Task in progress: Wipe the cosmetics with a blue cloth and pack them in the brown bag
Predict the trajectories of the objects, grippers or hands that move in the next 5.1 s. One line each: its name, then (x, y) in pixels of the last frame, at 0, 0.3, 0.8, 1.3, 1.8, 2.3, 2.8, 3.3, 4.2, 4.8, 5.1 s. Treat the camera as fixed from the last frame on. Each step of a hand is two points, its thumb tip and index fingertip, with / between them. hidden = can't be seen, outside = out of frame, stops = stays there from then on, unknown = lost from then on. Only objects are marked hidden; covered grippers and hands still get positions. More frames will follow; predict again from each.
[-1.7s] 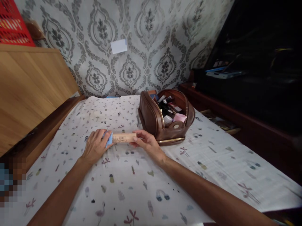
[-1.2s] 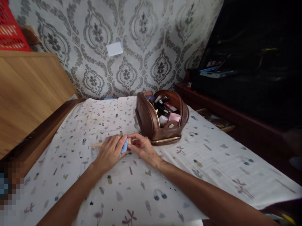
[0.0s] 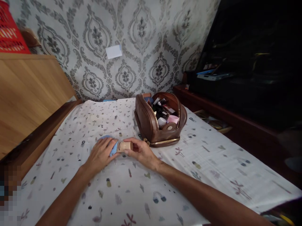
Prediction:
beige cosmetic tube: (121, 147) (120, 155) (114, 151) (121, 146) (146, 153) (158, 159) (191, 147) (195, 108) (167, 103) (164, 105) (164, 105)
blue cloth: (113, 147) (114, 153) (104, 150) (103, 145) (117, 150) (118, 145) (117, 139) (118, 133) stops
left hand: (119, 151)/(118, 143) (122, 156)/(123, 143) (103, 151)/(109, 141) (103, 145)/(109, 140) (132, 155)/(124, 152) (125, 135)/(123, 139) (121, 142)/(122, 137) (160, 124)/(163, 117) (169, 127)/(169, 121) stops
right hand: (123, 151)/(122, 143) (122, 160)/(115, 149) (125, 156)/(117, 147) (131, 146)/(130, 142) (170, 150)/(157, 144) (195, 164)/(177, 153) (231, 155)/(213, 146) (209, 115)/(209, 107) (171, 110)/(166, 104) (169, 109)/(163, 105) (168, 111)/(167, 109)

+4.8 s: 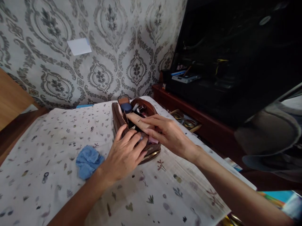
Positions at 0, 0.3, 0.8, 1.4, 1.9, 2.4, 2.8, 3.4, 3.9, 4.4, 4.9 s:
beige cosmetic tube: (139, 122) (138, 121) (137, 118) (136, 116) (138, 117) (137, 117) (137, 115) (135, 116) (137, 115) (143, 133) (143, 133)
left hand: (146, 149)/(148, 139) (146, 149)/(148, 140) (145, 149)/(147, 139) (145, 148)/(146, 138) (145, 149)/(146, 139) (144, 148)/(145, 140) (144, 148)/(146, 141) (143, 148)/(147, 141) (144, 148)/(146, 139) (139, 148)/(142, 133) (124, 118)/(122, 107)
right hand: (144, 128)/(139, 121) (144, 129)/(143, 126) (145, 125)/(142, 118) (139, 118)/(140, 113) (144, 129)/(141, 134) (142, 129)/(141, 134) (140, 126)/(139, 127) (138, 125)/(134, 124) (140, 122)/(133, 120) (152, 104)/(146, 100) unknown

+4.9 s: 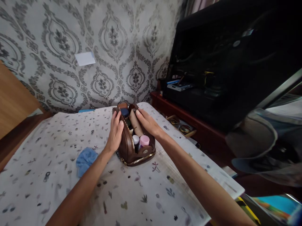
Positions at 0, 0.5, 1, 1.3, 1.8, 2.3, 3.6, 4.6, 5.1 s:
left hand: (121, 121)/(121, 111) (124, 120)/(123, 111) (120, 118)/(122, 113) (118, 117)/(121, 112) (117, 113)/(124, 109) (115, 107)/(118, 106) (123, 97)/(120, 95) (125, 104)/(126, 103) (126, 110)/(132, 104)

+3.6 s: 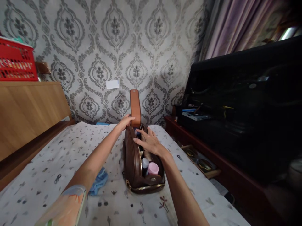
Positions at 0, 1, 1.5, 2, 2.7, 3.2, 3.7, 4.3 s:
left hand: (137, 117)/(135, 115) (139, 124)/(139, 123) (138, 130)/(145, 126) (146, 159)/(151, 139) (148, 164)/(154, 146) (142, 161)/(154, 149) (139, 165)/(152, 152) (139, 163)/(153, 153)

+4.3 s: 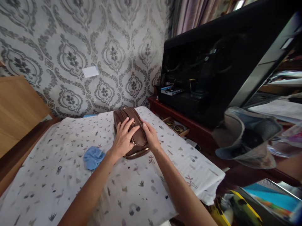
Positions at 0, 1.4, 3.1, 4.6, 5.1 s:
left hand: (130, 138)/(139, 127) (128, 132)/(133, 122) (120, 108)/(118, 108) (126, 101)/(124, 101) (123, 103)/(122, 103)
right hand: (143, 123)/(139, 119) (134, 134)/(137, 123) (127, 138)/(136, 123) stops

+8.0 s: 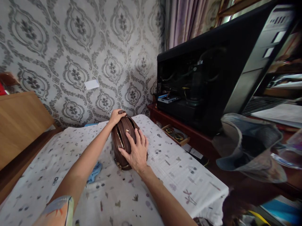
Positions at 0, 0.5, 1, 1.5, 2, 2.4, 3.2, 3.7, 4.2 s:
left hand: (125, 114)/(123, 116) (122, 118)/(122, 117) (117, 120)/(120, 118) (116, 124)/(121, 118) (116, 120)/(117, 118) (117, 115)/(116, 117) (116, 116)/(117, 117) (126, 114)/(123, 116) (126, 115)/(124, 117)

